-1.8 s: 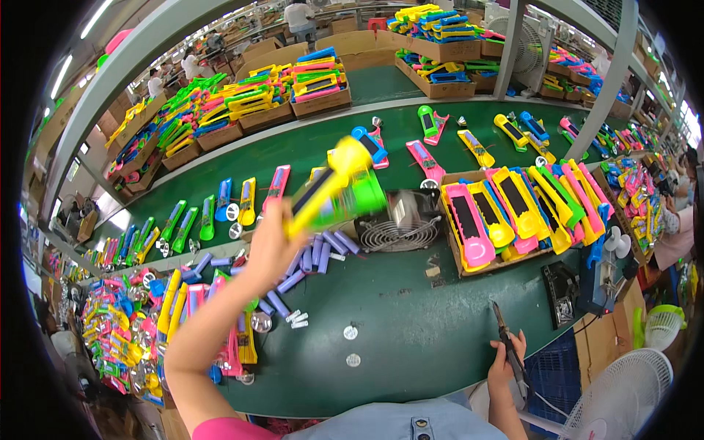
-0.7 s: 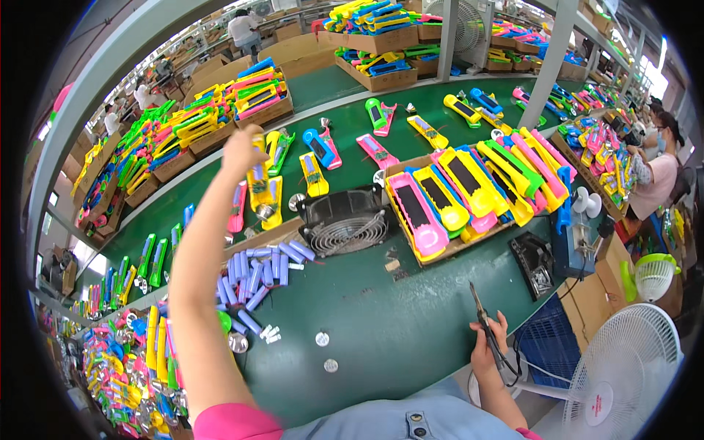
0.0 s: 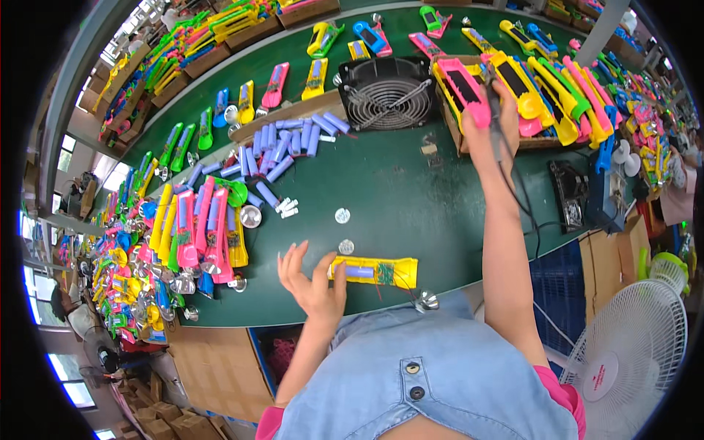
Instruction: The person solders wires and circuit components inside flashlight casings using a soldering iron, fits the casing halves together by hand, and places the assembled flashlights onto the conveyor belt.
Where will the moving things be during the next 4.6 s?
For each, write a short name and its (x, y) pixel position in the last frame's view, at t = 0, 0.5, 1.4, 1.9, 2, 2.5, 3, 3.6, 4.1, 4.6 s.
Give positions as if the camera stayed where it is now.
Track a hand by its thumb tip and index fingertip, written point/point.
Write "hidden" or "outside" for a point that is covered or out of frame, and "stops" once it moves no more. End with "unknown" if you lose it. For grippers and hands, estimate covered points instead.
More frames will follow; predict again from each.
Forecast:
soldering iron: (494, 112) (477, 249) (451, 267) (444, 252) (444, 252) (465, 270) (463, 267) (463, 267) (480, 262) (467, 251)
pink casing half with solar panel: (464, 90) (433, 225) (405, 256) (402, 257) (402, 257) (407, 258) (407, 258) (402, 256) (381, 248) (381, 247)
left hand: (334, 263)/(328, 255) (390, 285)/(396, 276) (363, 250)/(365, 249) (362, 252)/(364, 251) (363, 252)/(365, 251) (361, 252)/(364, 252) (362, 248)/(364, 247) (390, 289)/(399, 280) (384, 254)/(387, 251) (383, 254)/(384, 251)
right hand: (472, 110)/(494, 85) (454, 264)/(475, 233) (432, 268)/(435, 257) (427, 253)/(424, 247) (427, 253)/(424, 247) (449, 272)/(456, 257) (440, 280)/(457, 250) (437, 275)/(452, 244) (456, 267)/(464, 249) (449, 254)/(451, 244)

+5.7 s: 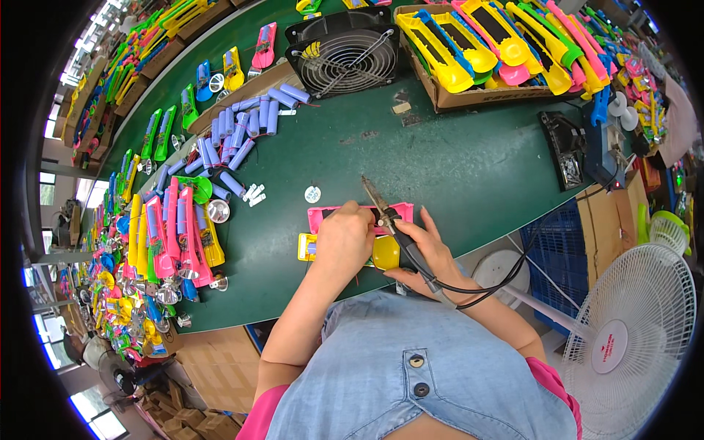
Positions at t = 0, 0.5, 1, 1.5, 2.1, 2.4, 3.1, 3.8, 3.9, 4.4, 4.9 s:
soldering iron: (407, 244) (431, 222) (453, 265) (469, 253) (463, 251) (472, 247) (470, 258) stops
yellow casing half with battery and circuit board: (350, 250) (366, 234) stops
pink casing half with solar panel: (362, 218) (369, 198) stops
left hand: (366, 228)/(369, 223) (375, 261)/(382, 250) (377, 257)/(383, 248) (376, 243)/(373, 239) (372, 242)/(368, 241) (372, 241)/(367, 240) (357, 274)/(359, 260) (373, 253)/(377, 240) (374, 256)/(378, 241) stops
right hand: (388, 276)/(395, 225) (407, 249)/(414, 199) (430, 271)/(441, 248) (453, 251)/(458, 235) (443, 250)/(448, 236) (461, 246)/(465, 228) (451, 256)/(457, 239) (453, 258)/(458, 244) (453, 257)/(458, 244) (442, 258)/(449, 246) (447, 256)/(452, 244)

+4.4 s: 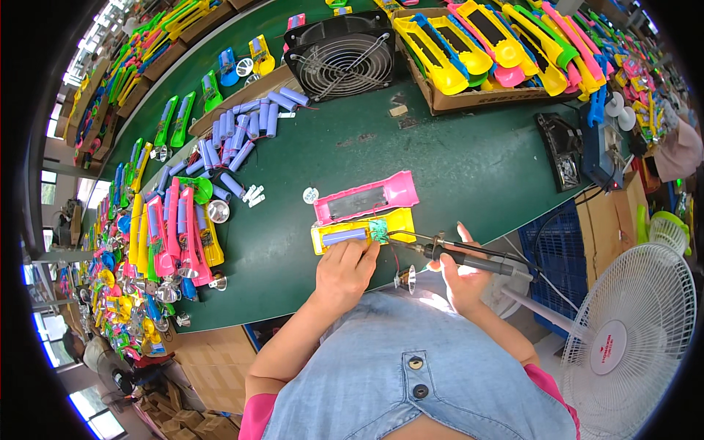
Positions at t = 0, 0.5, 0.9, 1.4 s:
soldering iron: (458, 257) (461, 258) (499, 246) (527, 234)
pink casing half with solar panel: (365, 199) (365, 199) (365, 199) (357, 220)
left hand: (370, 261)/(376, 245) (370, 260)/(376, 245) (347, 229)/(351, 210) (344, 258)/(327, 247)
right hand: (438, 259)/(445, 247) (442, 257)/(448, 245) (480, 241)/(489, 229) (520, 221)/(522, 208)

